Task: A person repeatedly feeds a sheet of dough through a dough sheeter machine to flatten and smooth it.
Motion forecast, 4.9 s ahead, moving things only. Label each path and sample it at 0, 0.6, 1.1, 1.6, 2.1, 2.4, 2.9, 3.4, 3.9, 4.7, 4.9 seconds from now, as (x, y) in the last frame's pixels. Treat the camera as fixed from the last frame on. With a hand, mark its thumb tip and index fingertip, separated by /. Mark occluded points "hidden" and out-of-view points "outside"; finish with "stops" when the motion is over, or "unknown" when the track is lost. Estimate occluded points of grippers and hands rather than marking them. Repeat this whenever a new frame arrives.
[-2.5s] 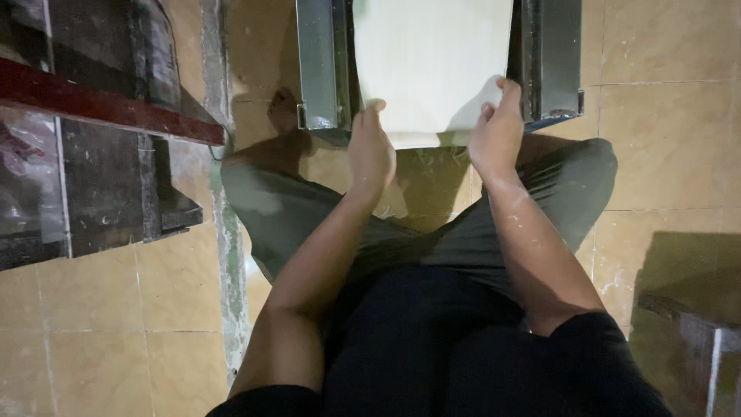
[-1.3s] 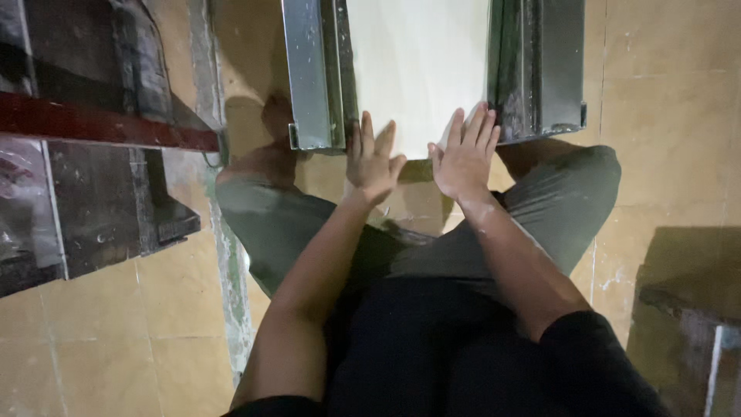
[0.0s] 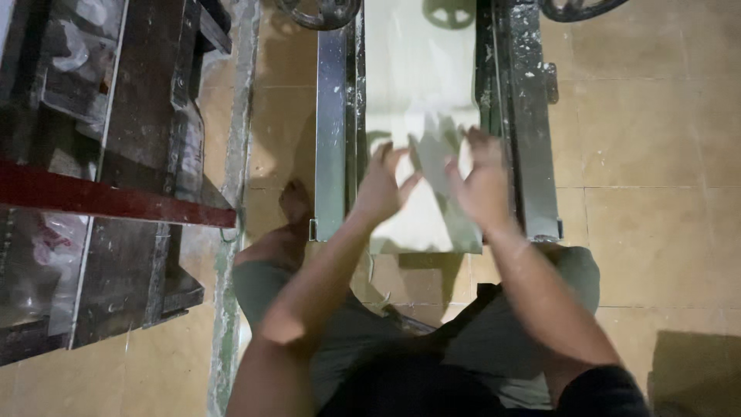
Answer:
pale dough sheet: (421, 133) (423, 132) (422, 127) (434, 101) (428, 162) (426, 170) (426, 180) (422, 183) (423, 178) (427, 148) (423, 142)
right hand: (451, 159)/(466, 132) (483, 13)/outside (466, 6)/outside (486, 87)/(489, 94) (490, 174)/(495, 168) (488, 199)/(501, 169) (474, 225)/(480, 205) (471, 235)/(474, 220) (439, 233)/(457, 205) (430, 176)/(447, 143) (426, 213)/(443, 183)

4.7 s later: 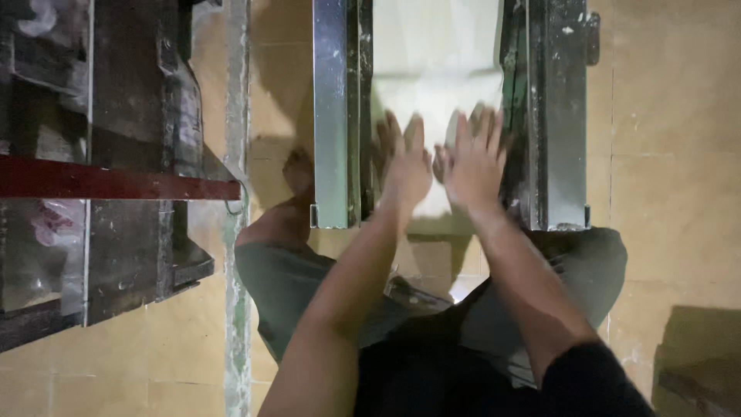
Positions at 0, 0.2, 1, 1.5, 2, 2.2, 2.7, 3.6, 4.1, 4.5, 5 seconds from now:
pale dough sheet: (438, 114) (433, 106) (433, 87) (433, 87) (435, 79) (433, 72) (437, 105) (436, 168) (433, 161) (433, 161) (434, 153)
left hand: (425, 151)/(417, 111) (422, 202)/(407, 170) (420, 55)/(398, 14) outside unknown
right hand: (440, 149)/(461, 111) (433, 191)/(454, 156) (477, 52)/(499, 30) outside outside outside (504, 86)/(521, 83) (488, 202)/(508, 173) (483, 206)/(497, 184) (476, 212)/(488, 192) (438, 196)/(464, 166)

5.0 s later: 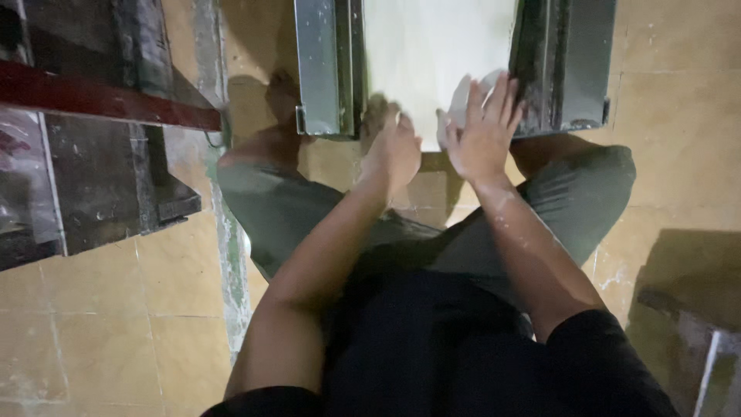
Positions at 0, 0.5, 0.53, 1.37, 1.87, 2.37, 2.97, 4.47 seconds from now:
pale dough sheet: (438, 70) (442, 53) (440, 52) outside outside outside outside (432, 43)
left hand: (410, 137)/(398, 118) (425, 89)/(405, 42) (427, 100)/(409, 53) (446, 69)/(433, 6) outside outside outside (373, 136)/(379, 93)
right hand: (443, 113)/(473, 76) (444, 80)/(481, 36) (444, 89)/(474, 47) (463, 40)/outside outside outside outside (496, 114)/(514, 79)

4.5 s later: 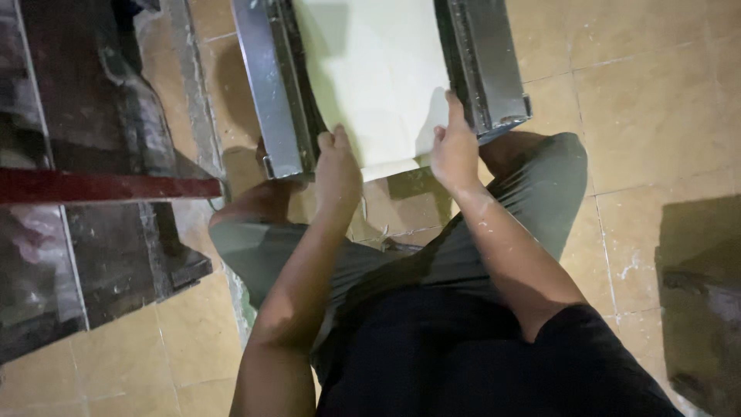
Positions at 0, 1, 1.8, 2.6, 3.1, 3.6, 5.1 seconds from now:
pale dough sheet: (380, 83) (384, 91) (370, 47) (373, 53) (365, 31) (360, 20) (372, 71)
left hand: (341, 171)/(338, 133) (376, 161)/(362, 135) (359, 79)/(330, 49) (387, 149)/(370, 120) outside outside (342, 149)/(335, 109)
right hand: (441, 129)/(449, 97) (404, 159)/(428, 127) (379, 56)/(391, 11) (386, 130)/(400, 93) outside outside (436, 108)/(445, 74)

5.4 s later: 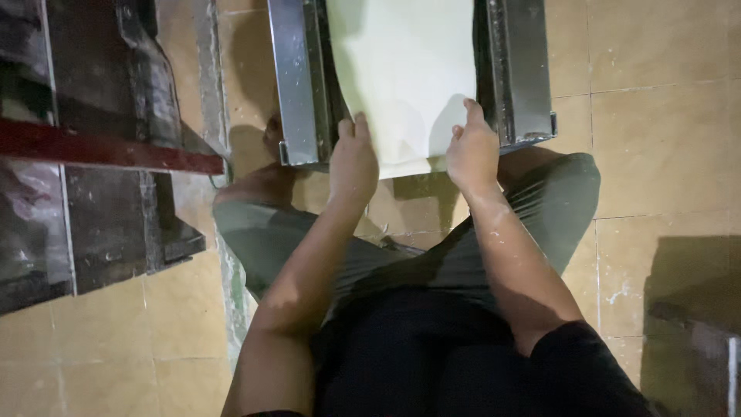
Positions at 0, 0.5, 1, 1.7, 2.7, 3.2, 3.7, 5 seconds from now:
pale dough sheet: (405, 83) (409, 90) (407, 91) (406, 67) (405, 70) (400, 39) (399, 4) (395, 46)
left hand: (361, 156)/(360, 119) (358, 168)/(355, 143) (387, 158)/(372, 131) (383, 43)/(361, 12) (408, 148)/(394, 116) (383, 13)/outside unknown
right hand: (458, 131)/(466, 105) (462, 151)/(468, 130) (417, 157)/(442, 126) (440, 35)/outside (410, 128)/(433, 92) outside outside (454, 79)/(465, 54)

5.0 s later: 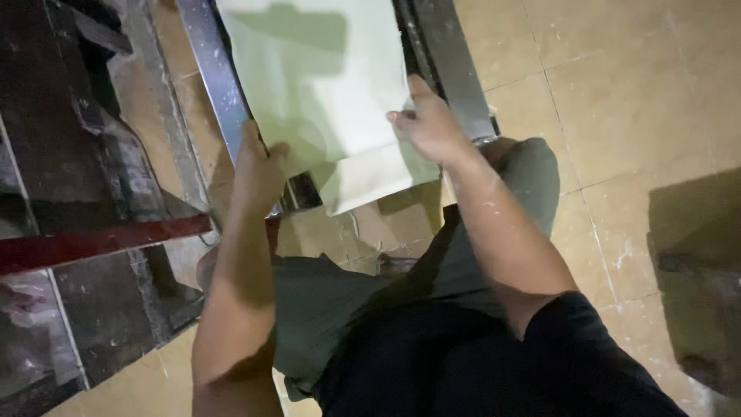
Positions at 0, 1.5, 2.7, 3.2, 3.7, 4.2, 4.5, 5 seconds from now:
pale dough sheet: (330, 93) (360, 129) (343, 87) (337, 70) (333, 71) (333, 71) (330, 57) (331, 76)
left hand: (282, 146)/(270, 129) (331, 218)/(325, 190) (347, 148)/(321, 118) (362, 163)/(344, 137) outside outside outside (261, 97)/(257, 84)
right hand: (390, 114)/(395, 86) (410, 172)/(416, 150) (356, 151)/(369, 108) (361, 153)/(368, 111) outside outside outside (364, 62)/(373, 52)

